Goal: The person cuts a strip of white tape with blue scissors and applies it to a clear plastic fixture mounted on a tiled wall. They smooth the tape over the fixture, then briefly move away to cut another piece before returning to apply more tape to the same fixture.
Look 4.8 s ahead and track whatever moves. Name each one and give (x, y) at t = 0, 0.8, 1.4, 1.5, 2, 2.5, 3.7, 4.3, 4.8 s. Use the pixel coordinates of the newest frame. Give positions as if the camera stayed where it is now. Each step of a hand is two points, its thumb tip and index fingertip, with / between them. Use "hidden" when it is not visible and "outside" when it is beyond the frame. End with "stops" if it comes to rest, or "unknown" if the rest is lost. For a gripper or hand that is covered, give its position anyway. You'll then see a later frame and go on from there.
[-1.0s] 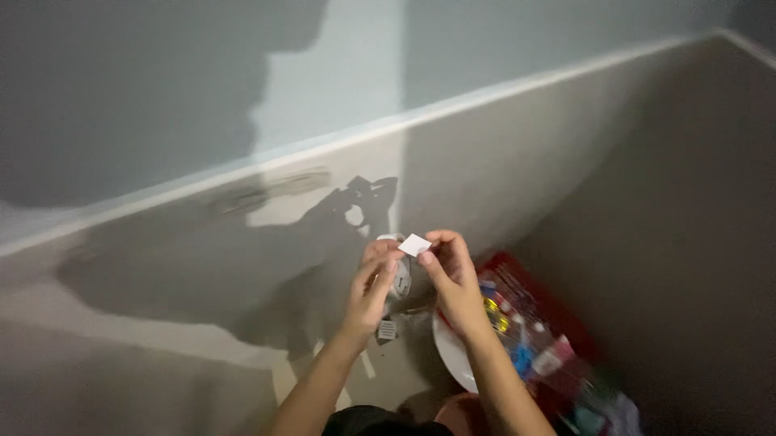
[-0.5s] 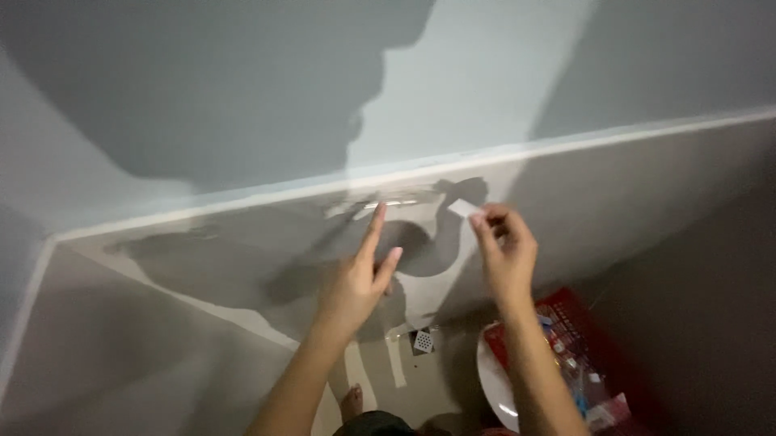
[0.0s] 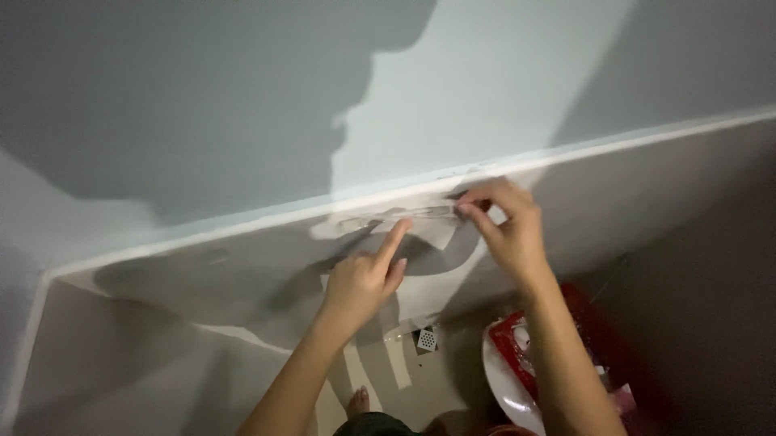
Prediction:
left hand: (402, 262)/(402, 217) (399, 265)/(404, 216) (395, 269)/(400, 219) (396, 270)/(402, 220) (404, 264)/(402, 211) (408, 250)/(407, 202) (401, 259)/(408, 207) (401, 269)/(414, 214) (401, 270)/(410, 215)
right hand: (463, 205)/(464, 197) (447, 204)/(455, 207) (451, 200)/(462, 210) (470, 193)/(454, 204) (453, 202)/(446, 211) (455, 205)/(444, 205) (444, 207)/(468, 205) (445, 205)/(449, 199) (440, 215)/(421, 203)

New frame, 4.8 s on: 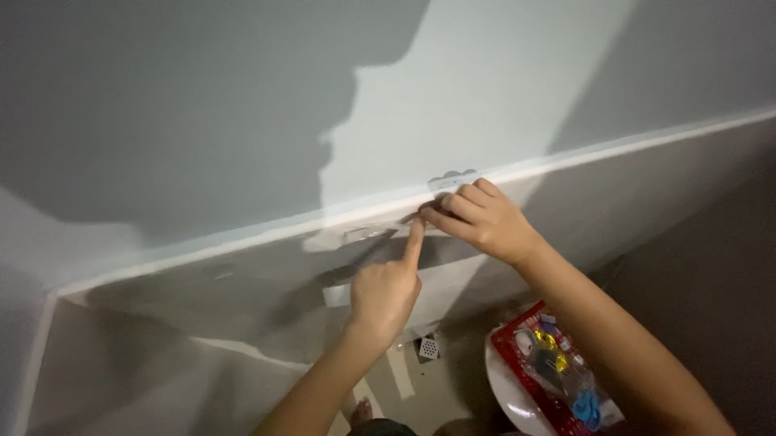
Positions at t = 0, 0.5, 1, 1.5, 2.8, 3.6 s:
right hand: (442, 220)/(424, 209) (451, 218)/(457, 211) (447, 215)/(452, 204) stops

